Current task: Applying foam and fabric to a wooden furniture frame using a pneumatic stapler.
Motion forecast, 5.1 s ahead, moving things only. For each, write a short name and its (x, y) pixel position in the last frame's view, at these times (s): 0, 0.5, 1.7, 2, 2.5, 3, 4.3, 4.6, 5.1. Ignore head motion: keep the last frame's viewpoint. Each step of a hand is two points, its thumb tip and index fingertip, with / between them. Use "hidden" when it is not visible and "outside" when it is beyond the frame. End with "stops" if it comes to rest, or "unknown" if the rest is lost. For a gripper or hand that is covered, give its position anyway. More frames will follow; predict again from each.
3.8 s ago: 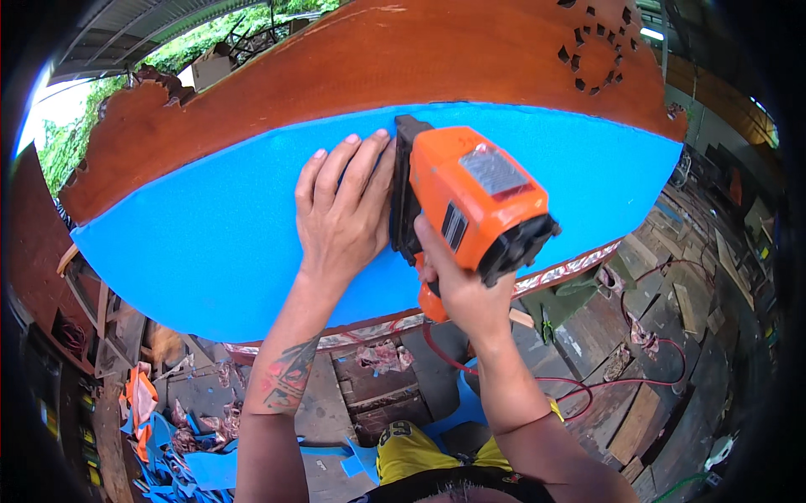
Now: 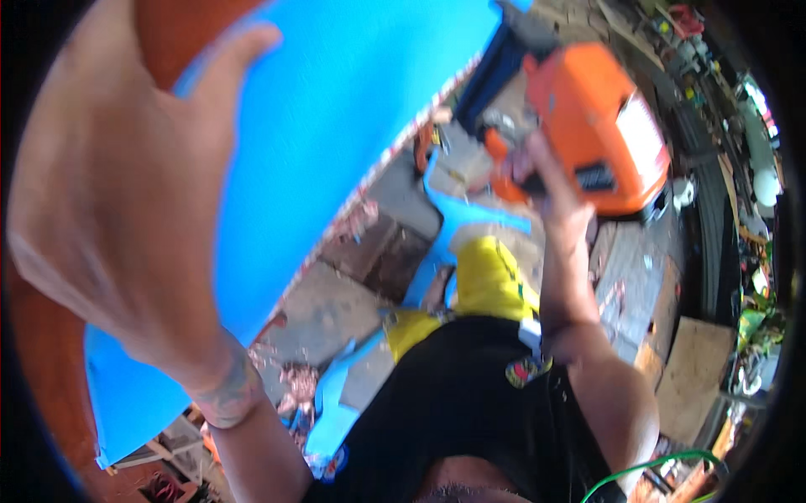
orange pneumatic stapler: (579, 126) (490, 112) (446, 57) (439, 54) (427, 77) (423, 75) (393, 118) (379, 115) (454, 142)
right hand: (521, 152)/(516, 155) (447, 153)/(442, 135) (402, 113)/(403, 96) (394, 106)/(392, 84) (378, 148)/(382, 115) (372, 143)/(376, 118) (340, 206)/(349, 186) (328, 203)/(333, 174) (429, 220)/(403, 197)

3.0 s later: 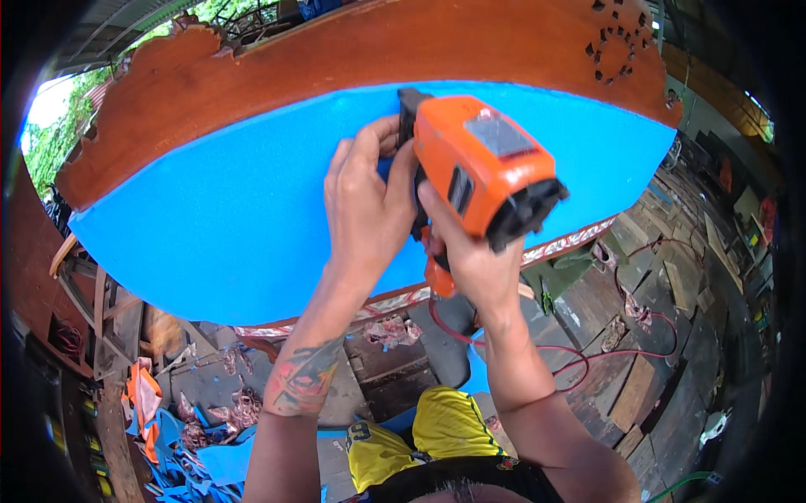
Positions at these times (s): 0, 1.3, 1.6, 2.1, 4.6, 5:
orange pneumatic stapler: (474, 172) (440, 188) (431, 180) (497, 271) (446, 401) (460, 372)
left hand: (410, 147)/(398, 124) (376, 157)/(366, 132) (374, 151)/(362, 128) (284, 104)/(242, 59) (238, 102)/(193, 43) (229, 136)/(235, 96)
right hand: (420, 199)/(433, 189) (376, 225)/(390, 217) (370, 214)/(386, 201) (445, 328)/(433, 291) (399, 402)/(406, 399) (409, 381)/(406, 376)

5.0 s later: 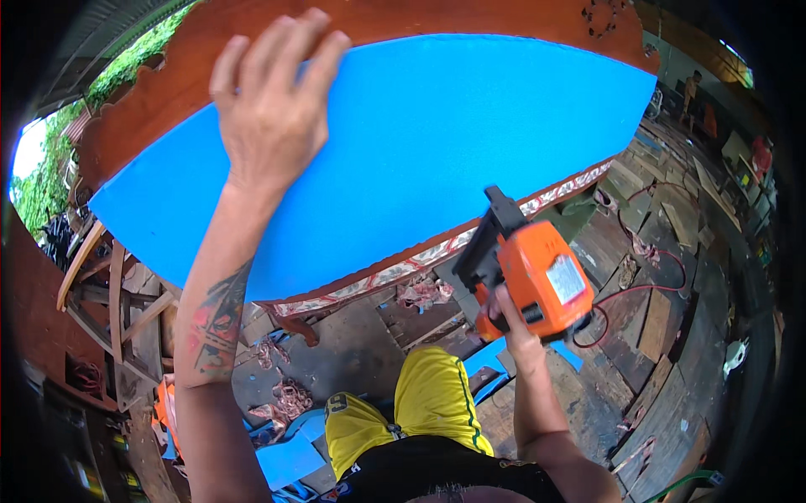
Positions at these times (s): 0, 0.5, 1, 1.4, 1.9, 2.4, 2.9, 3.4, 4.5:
orange pneumatic stapler: (535, 277) (486, 130) (477, 112) (476, 108) (468, 103) (464, 110) (462, 123) (450, 114) (432, 112)
left hand: (322, 66)/(340, 28) (377, 106)/(407, 68) (379, 104)/(402, 67) (384, 103)/(400, 65) (385, 104)/(399, 67) (381, 104)/(393, 78) (368, 110)/(380, 79) (364, 110)/(371, 79) (348, 116)/(352, 82)
right hand: (491, 297)/(486, 293) (440, 152)/(448, 142) (437, 131)/(448, 127) (438, 124)/(446, 110) (429, 122)/(438, 111) (421, 141)/(428, 124) (417, 155)/(427, 127) (403, 146)/(413, 121) (385, 146)/(394, 122)

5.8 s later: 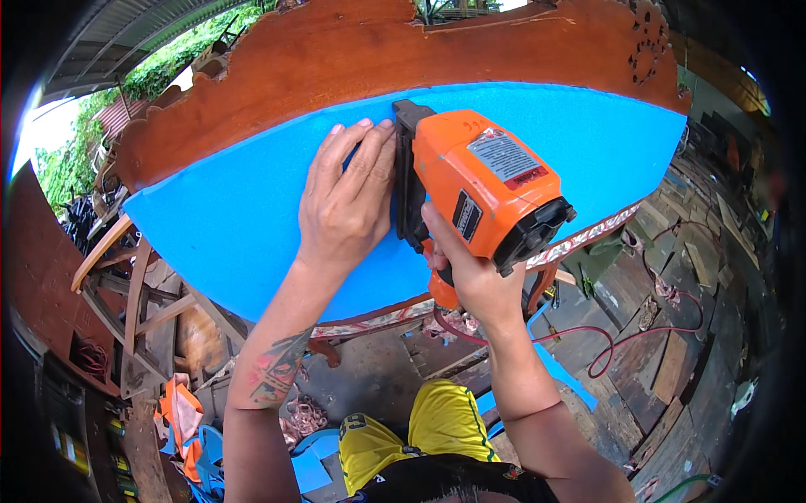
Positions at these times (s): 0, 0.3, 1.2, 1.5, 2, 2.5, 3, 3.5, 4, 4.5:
orange pneumatic stapler: (474, 189) (472, 178) (456, 187) (455, 193) (431, 196) (423, 211) (386, 212) (378, 208) (352, 219) (344, 229)
left hand: (382, 171)/(393, 137) (380, 170)/(393, 137) (365, 175)/(372, 141) (361, 178)/(368, 145) (346, 184)/(351, 153) (333, 191)/(332, 155) (306, 200)/(311, 165) (303, 201)/(305, 169) unknown
right hand: (422, 228)/(429, 205) (419, 217)/(428, 194) (408, 221)/(407, 211) (406, 232)/(404, 219) (380, 237)/(378, 220) (375, 256)/(367, 237) (339, 263)/(331, 239) (331, 247)/(330, 232) (307, 261)/(303, 236) (313, 275)/(293, 253)

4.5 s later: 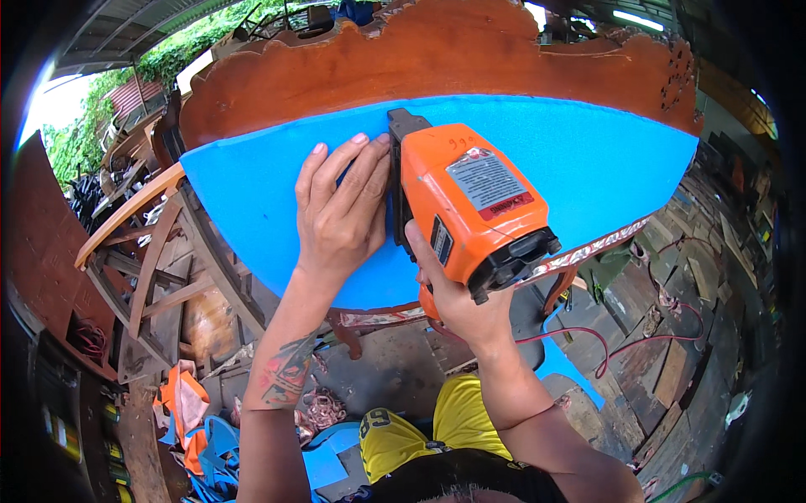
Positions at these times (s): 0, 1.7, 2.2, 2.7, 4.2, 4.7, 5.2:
orange pneumatic stapler: (463, 207) (578, 320) (520, 315) (469, 352) (445, 210) (444, 206) (439, 203)
right hand: (422, 250)/(409, 225) (571, 333)/(568, 344) (503, 338)/(505, 341) (441, 365)/(441, 340) (388, 243)/(404, 217) (386, 241)/(401, 216) (382, 228)/(398, 205)

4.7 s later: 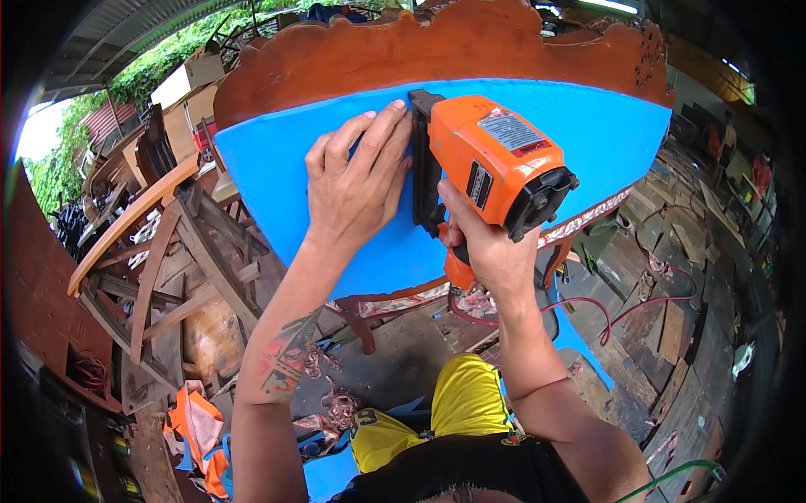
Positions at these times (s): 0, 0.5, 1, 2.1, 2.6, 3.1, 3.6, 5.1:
orange pneumatic stapler: (487, 167) (485, 164) (476, 181) (455, 187) (444, 173) (409, 200) (404, 182) (410, 211)
left hand: (398, 160)/(406, 120) (394, 160)/(405, 119) (387, 167)/(395, 130) (363, 177)/(371, 141) (356, 182)/(361, 146) (324, 185)/(335, 147) (329, 183)/(330, 143) (263, 129)/(242, 92)
right hand: (440, 201)/(449, 180) (437, 189)/(446, 169) (425, 214)/(434, 188) (404, 210)/(412, 202) (393, 213)/(401, 206) (353, 233)/(362, 223) (360, 215)/(369, 216) (366, 254)/(363, 225)

